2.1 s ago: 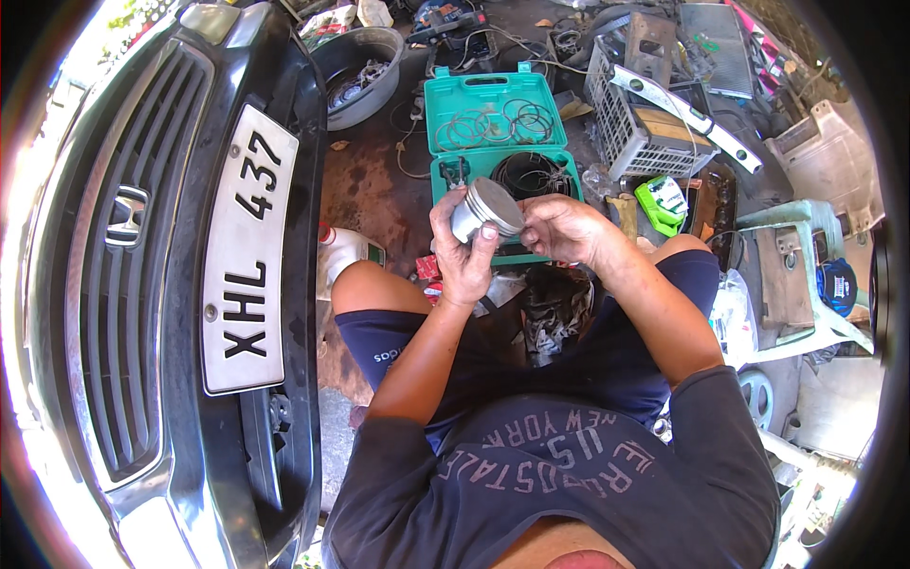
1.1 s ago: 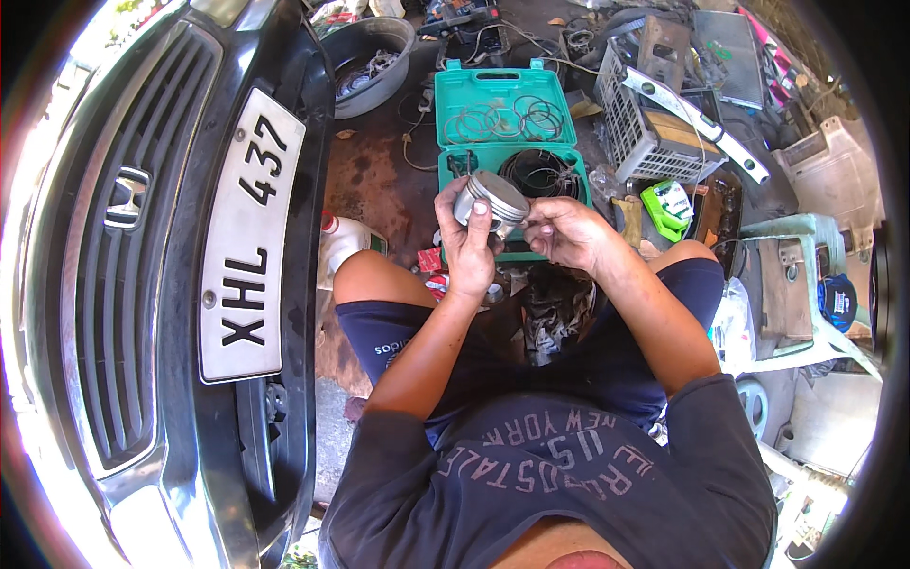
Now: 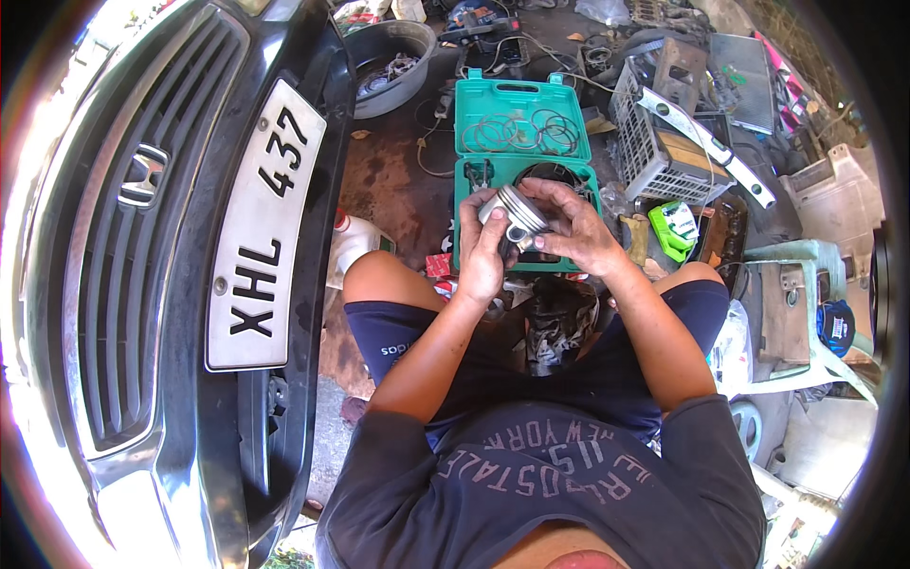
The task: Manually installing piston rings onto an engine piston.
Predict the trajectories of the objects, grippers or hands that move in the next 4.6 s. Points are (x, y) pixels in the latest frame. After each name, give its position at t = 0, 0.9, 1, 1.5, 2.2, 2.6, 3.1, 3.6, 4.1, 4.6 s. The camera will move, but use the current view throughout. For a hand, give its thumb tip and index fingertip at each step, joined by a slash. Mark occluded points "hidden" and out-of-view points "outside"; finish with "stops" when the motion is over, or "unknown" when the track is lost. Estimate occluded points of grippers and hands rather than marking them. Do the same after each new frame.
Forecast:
silver piston with connecting rod: (513, 219) (529, 225) (531, 225) (530, 237) (492, 219) (481, 215) (482, 219) (485, 216) stops
thin metal piston ring: hidden hidden hidden hidden hidden (562, 141) (559, 139) (559, 131) (550, 111) (555, 122)
left hand: (496, 208)/(496, 195) (547, 257)/(519, 201) (546, 260)/(520, 203) (551, 268)/(527, 206) (471, 226)/(481, 186) (450, 209)/(473, 186) (462, 209)/(473, 192) (465, 204)/(474, 190) stops
right hand: (534, 242)/(529, 185) (551, 255)/(532, 191) (549, 253)/(534, 191) (556, 215)/(539, 196) (591, 164)/(593, 154) (579, 134)/(574, 126) (570, 140)/(571, 132) (569, 124)/(572, 120) (565, 102)/(566, 101) (567, 110)/(566, 112)

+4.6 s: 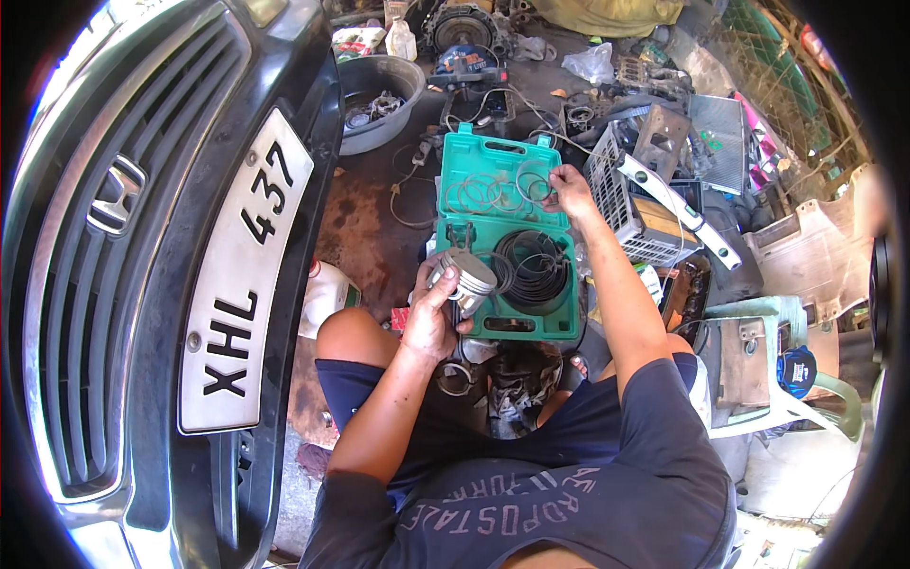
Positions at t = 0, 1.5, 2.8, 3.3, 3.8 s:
silver piston with connecting rod: (464, 280) (487, 286) (492, 298) (496, 303) (503, 304)
thin metal piston ring: (535, 185) (516, 274) (516, 277) (519, 281) (525, 292)
left hand: (451, 266)/(452, 254) (456, 266)/(482, 261) (500, 310)/(492, 267) (502, 314)/(498, 272) (508, 314)/(501, 279)
right hand: (548, 174)/(547, 176) (511, 255)/(510, 251) (512, 267)/(507, 261) stops

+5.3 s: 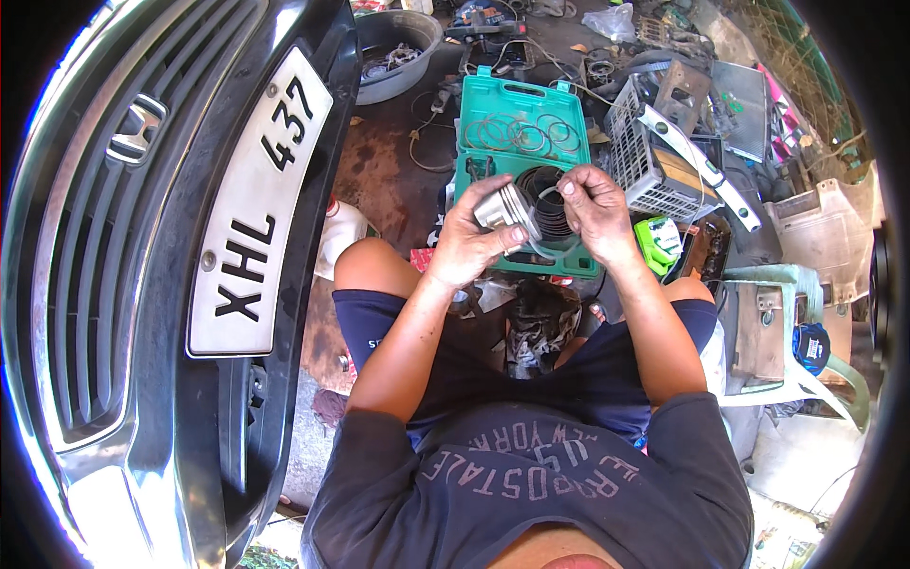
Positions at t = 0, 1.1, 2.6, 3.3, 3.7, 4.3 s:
silver piston with connecting rod: (506, 213) (487, 199) (497, 205) (490, 202) stops
thin metal piston ring: (555, 222) (530, 245) (543, 242) (544, 236) (522, 244) (537, 234)
left hand: (526, 231)/(509, 181) (500, 225)/(473, 164) (509, 223)/(479, 171) (494, 208)/(471, 167) (477, 201)/(468, 168) (481, 205)/(472, 169)
right hand: (562, 185)/(560, 191) (532, 211)/(527, 223) (536, 210)/(540, 223) (540, 210)/(534, 213) (535, 219)/(527, 215) (533, 214)/(527, 213)

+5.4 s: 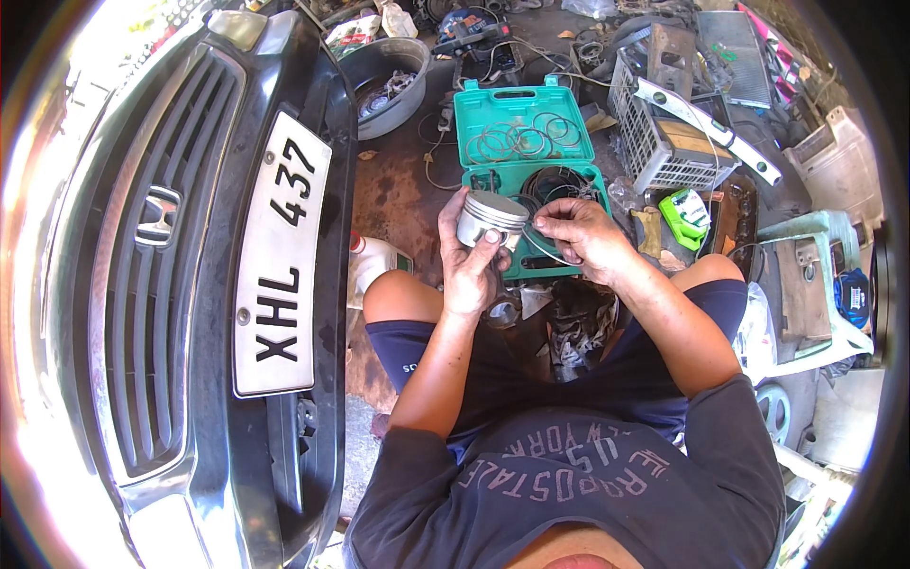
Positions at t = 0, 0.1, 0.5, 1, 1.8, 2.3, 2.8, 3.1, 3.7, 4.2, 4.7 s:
thin metal piston ring: (552, 240) (551, 240) (556, 245) (559, 244) (556, 248) (556, 250) (565, 250) (561, 249) (555, 252) (552, 255) (549, 261)
left hand: (494, 232)/(466, 190) (493, 231)/(465, 189) (496, 236)/(462, 191) (505, 238)/(464, 191) (506, 236)/(467, 191) (514, 243)/(467, 197) (524, 246)/(478, 200) stops
right hand: (537, 225)/(536, 223) (537, 224)/(536, 223) (541, 223)/(537, 226) (543, 223)/(538, 228) (540, 225)/(538, 228) (542, 225)/(541, 228) (546, 229)/(544, 230) (543, 227)/(541, 228) (540, 234)/(548, 239) (538, 237)/(547, 223) (537, 239)/(544, 222)

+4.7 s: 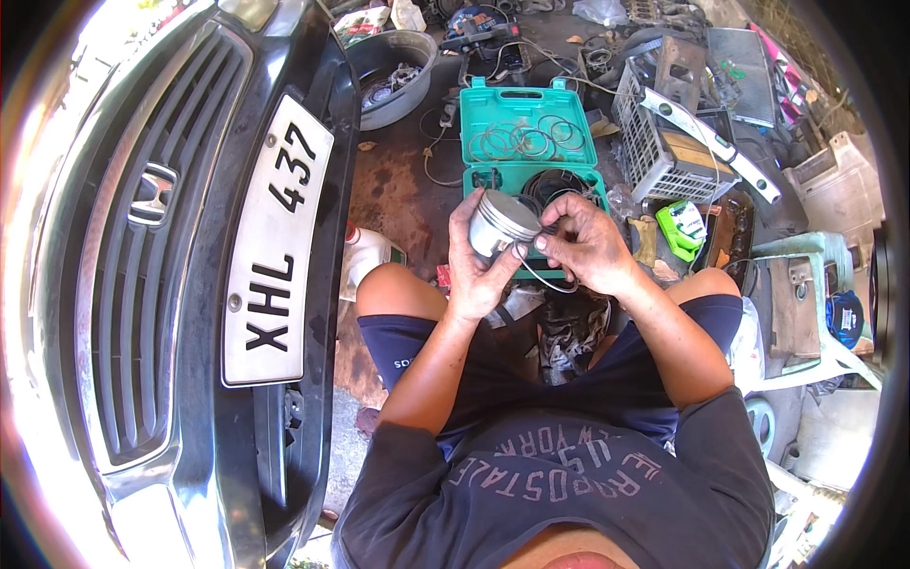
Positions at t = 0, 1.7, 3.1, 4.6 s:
silver piston with connecting rod: (503, 226) (541, 257) (536, 248) (503, 263)
thin metal piston ring: (547, 263) (517, 318) (485, 333) (501, 261)
left hand: (524, 249)/(481, 193) (489, 301)/(491, 298) (455, 303)/(458, 309) (491, 245)/(489, 232)
right hand: (538, 241)/(546, 223) (538, 287)/(552, 221) (530, 290)/(533, 221) (539, 248)/(536, 236)

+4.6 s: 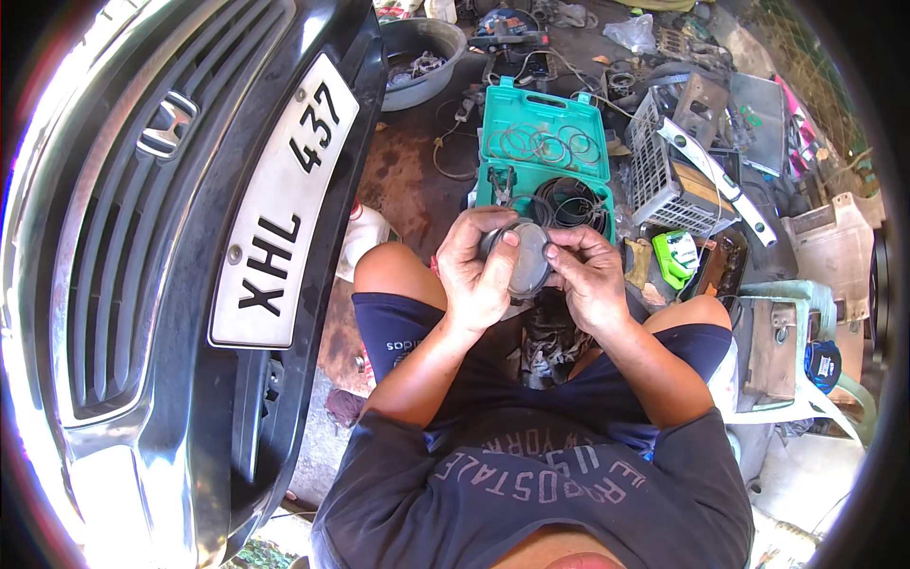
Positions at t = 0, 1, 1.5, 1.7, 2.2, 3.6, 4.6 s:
silver piston with connecting rod: (518, 257) (520, 262) (524, 242) (535, 239) (544, 256) (530, 248) (529, 235)
thin metal piston ring: (516, 255) (525, 261) (543, 244) (556, 242) (562, 246) (544, 236) (542, 222)
left hand: (511, 237)/(510, 224) (500, 252)/(516, 222) (519, 246)/(510, 209) (524, 258)/(524, 205) (566, 306)/(551, 207) (552, 281)/(516, 201) (548, 266)/(512, 195)
right hand: (553, 249)/(552, 237) (560, 244)/(547, 228) (530, 267)/(538, 213) (538, 269)/(543, 210) (571, 282)/(545, 209) (568, 255)/(570, 244) (563, 244)/(566, 232)

